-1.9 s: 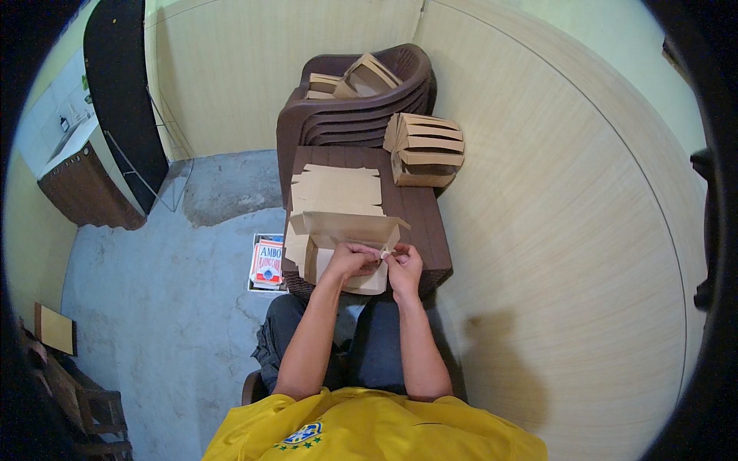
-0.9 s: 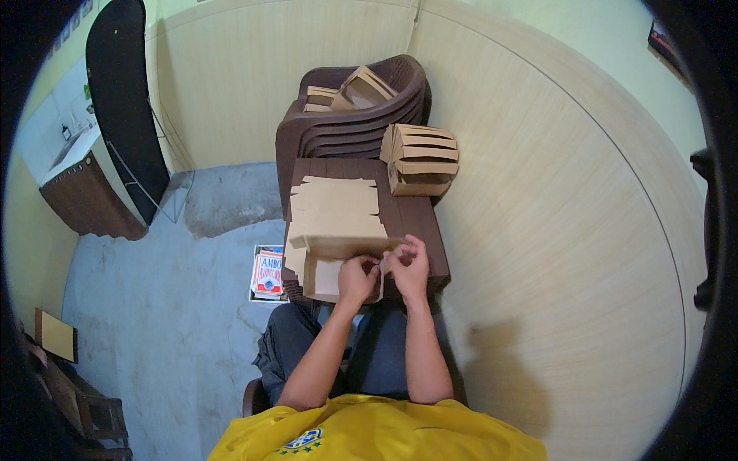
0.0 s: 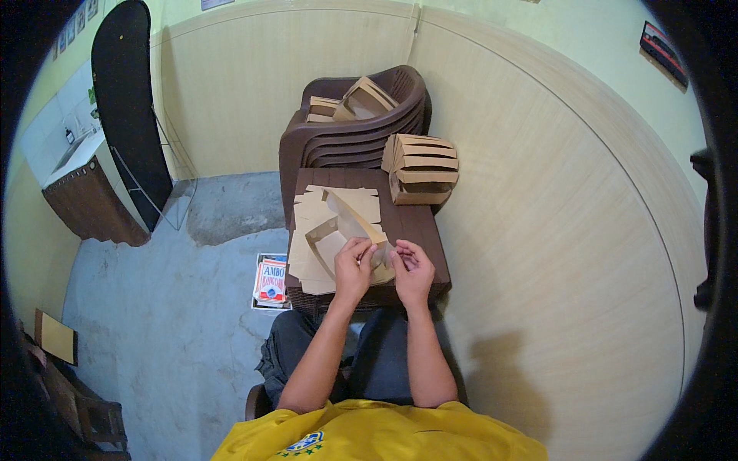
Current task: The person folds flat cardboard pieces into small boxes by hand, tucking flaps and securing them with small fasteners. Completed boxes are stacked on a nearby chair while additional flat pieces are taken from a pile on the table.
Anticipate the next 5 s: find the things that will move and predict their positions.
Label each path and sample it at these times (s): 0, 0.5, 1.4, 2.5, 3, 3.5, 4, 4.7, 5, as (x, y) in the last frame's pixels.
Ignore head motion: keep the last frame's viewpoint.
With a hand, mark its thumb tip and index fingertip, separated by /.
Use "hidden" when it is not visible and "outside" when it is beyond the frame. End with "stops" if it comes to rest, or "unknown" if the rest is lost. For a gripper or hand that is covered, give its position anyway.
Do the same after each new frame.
brown cardboard clamshell box: (344, 236) (344, 235) (330, 251) (328, 255) (328, 261) (327, 260) (332, 259) (357, 226) (362, 235)
left hand: (373, 247)/(372, 243) (373, 245)/(368, 237) (373, 250)/(372, 249) (371, 259)/(370, 253) (373, 263)/(372, 256) (369, 260)/(369, 255) (366, 256)/(368, 255) (360, 286)/(367, 285) (350, 283)/(359, 277)
right hand: (391, 253)/(396, 241) (382, 253)/(393, 237) (384, 250)/(396, 244) (381, 256)/(394, 250) (381, 258)/(390, 254) (379, 259)/(389, 255) (372, 261)/(385, 247) (397, 253)/(420, 229) (402, 257)/(423, 229)

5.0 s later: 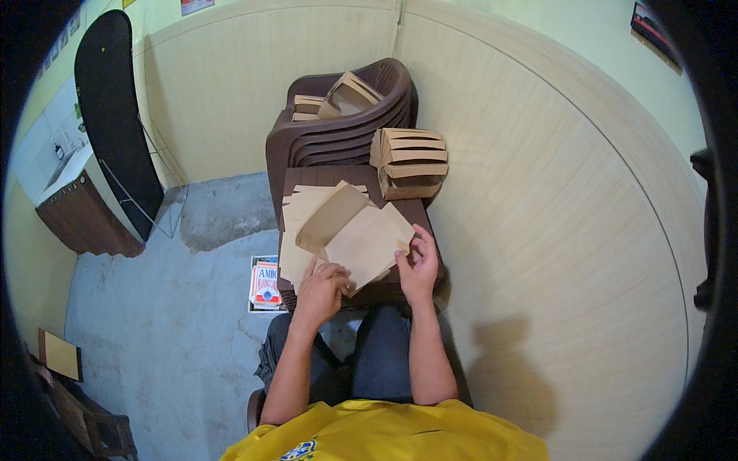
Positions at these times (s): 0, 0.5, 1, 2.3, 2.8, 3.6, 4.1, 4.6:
brown cardboard clamshell box: (352, 234) (329, 241) (326, 241) (324, 245) (320, 246) stops
left hand: (342, 284)/(351, 277) (371, 272)/(372, 262) (365, 271)/(363, 262) (368, 273)/(370, 265) (365, 275)/(362, 263) (358, 281)/(356, 274) (357, 282)/(354, 279) (358, 281)/(356, 280)
right hand: (394, 253)/(414, 224) (375, 264)/(379, 256) (377, 268)/(381, 261) (376, 270)/(378, 266) (373, 272)/(372, 268) (366, 278)/(366, 273) (366, 277)/(369, 272) (366, 279)/(374, 272)

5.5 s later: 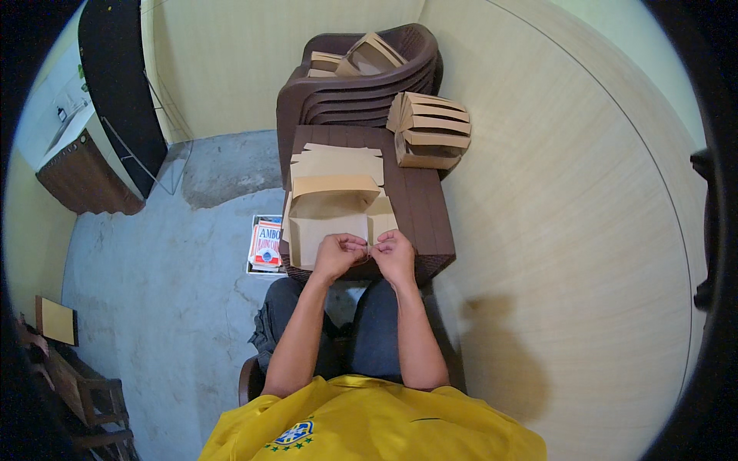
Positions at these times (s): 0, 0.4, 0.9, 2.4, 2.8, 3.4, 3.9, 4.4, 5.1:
left hand: (362, 250)/(364, 245) (362, 254)/(363, 244) (362, 254)/(361, 237) (365, 251)/(359, 247) (364, 250)/(350, 238) (365, 251)/(351, 243) stops
right hand: (371, 248)/(379, 241) (371, 245)/(379, 238) (369, 246)/(374, 240) (370, 249)/(371, 245) (368, 245)/(374, 253) (371, 249)/(377, 250) (366, 255)/(376, 255) (370, 257)/(377, 257) (373, 253)/(379, 248)

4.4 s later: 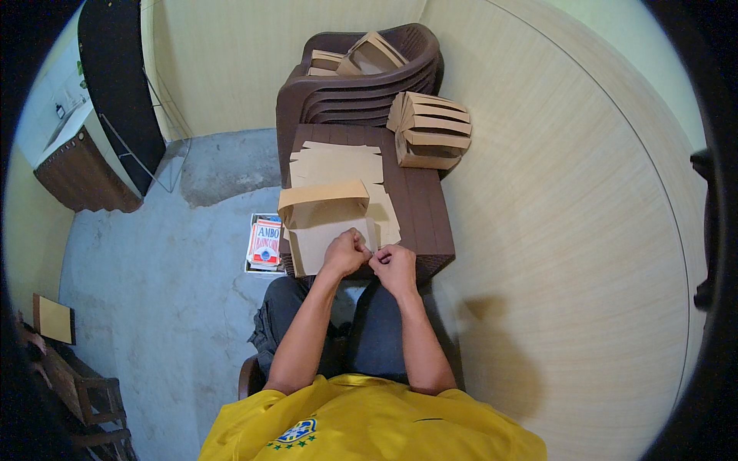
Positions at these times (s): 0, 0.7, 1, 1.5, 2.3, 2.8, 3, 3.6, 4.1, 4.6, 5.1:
brown cardboard clamshell box: (326, 222) (324, 224) (318, 230) (321, 235) (349, 232) (369, 262) (369, 247) (376, 241) (357, 243) (383, 242) (386, 245)
left hand: (367, 253)/(356, 246) (366, 252)/(355, 243) (368, 250)/(358, 240) (354, 238)/(348, 234) (356, 256)/(343, 240) (333, 245)/(339, 226) (290, 270)/(323, 215) (337, 280)/(339, 238) (327, 261)/(348, 224) (371, 286)/(374, 260) (379, 282)/(374, 251)
right hand: (370, 259)/(377, 259) (374, 255)/(380, 250) (371, 252)/(378, 245) (376, 248)/(381, 246) (402, 243)/(401, 242) (419, 219)/(423, 212) (429, 218)/(431, 213) (393, 233)/(402, 211) (355, 249)/(387, 208) (401, 221)/(409, 239) (398, 221)/(409, 229)

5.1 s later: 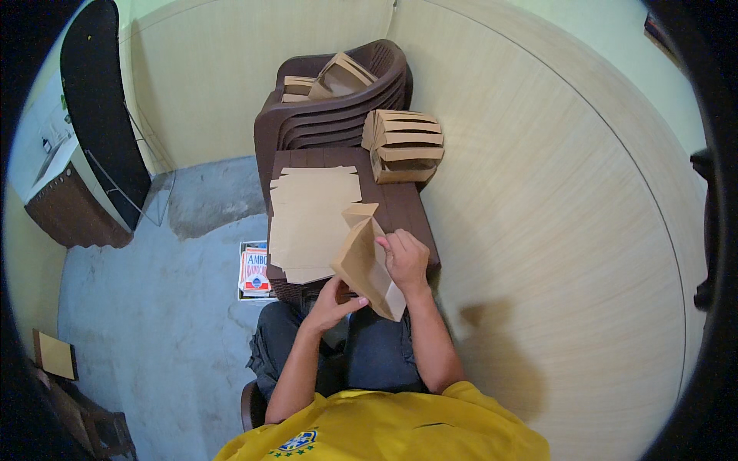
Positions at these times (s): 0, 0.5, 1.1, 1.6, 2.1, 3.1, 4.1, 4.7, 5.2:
brown cardboard clamshell box: (369, 263) (404, 216) (420, 216) stops
flat die-cut cardboard sheet: (316, 220) (316, 220) (321, 217) (318, 220) (317, 224) (317, 224) (316, 223) (312, 218) (289, 246)
pile of flat cardboard blanks: (316, 222) (316, 222) (322, 219) (318, 222) (317, 226) (317, 226) (314, 188) stops
left hand: (366, 299)/(358, 270) (390, 253)/(371, 222) (334, 272)/(311, 235) (307, 284)/(280, 255) (300, 281)/(277, 261) (292, 278)/(280, 264) (305, 273)/(308, 265) (306, 250)/(306, 243) (328, 250)/(324, 227)
right hand: (377, 238)/(390, 244) (407, 215)/(407, 202) (388, 251)/(390, 223) (352, 253)/(366, 235) (356, 281)/(364, 251) (360, 265)/(360, 251) (355, 269)/(347, 257) (343, 236)/(346, 234) (333, 230)/(350, 212)

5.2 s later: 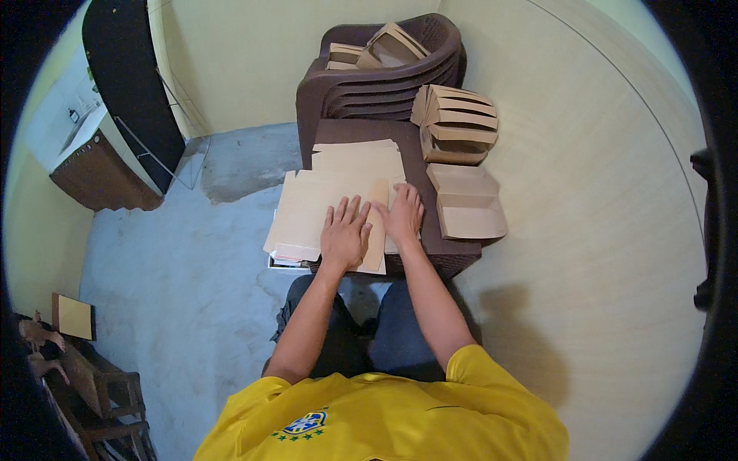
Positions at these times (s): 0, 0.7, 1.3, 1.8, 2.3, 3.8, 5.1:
flat die-cut cardboard sheet: (330, 219) (334, 219) (351, 206) (334, 200) (335, 208) (356, 196) (335, 205)
left hand: (370, 226)/(367, 202) (363, 218)/(357, 196) (358, 215)/(356, 197) (357, 210)/(355, 197) (331, 186)/(330, 170) (354, 192)/(349, 176) (284, 191)/(283, 183)
right hand: (376, 206)/(396, 189) (377, 189)/(398, 190) (404, 204)/(399, 200) (345, 238)/(365, 199) (335, 261)/(355, 214) (411, 203)/(404, 197) (325, 264)/(344, 215)

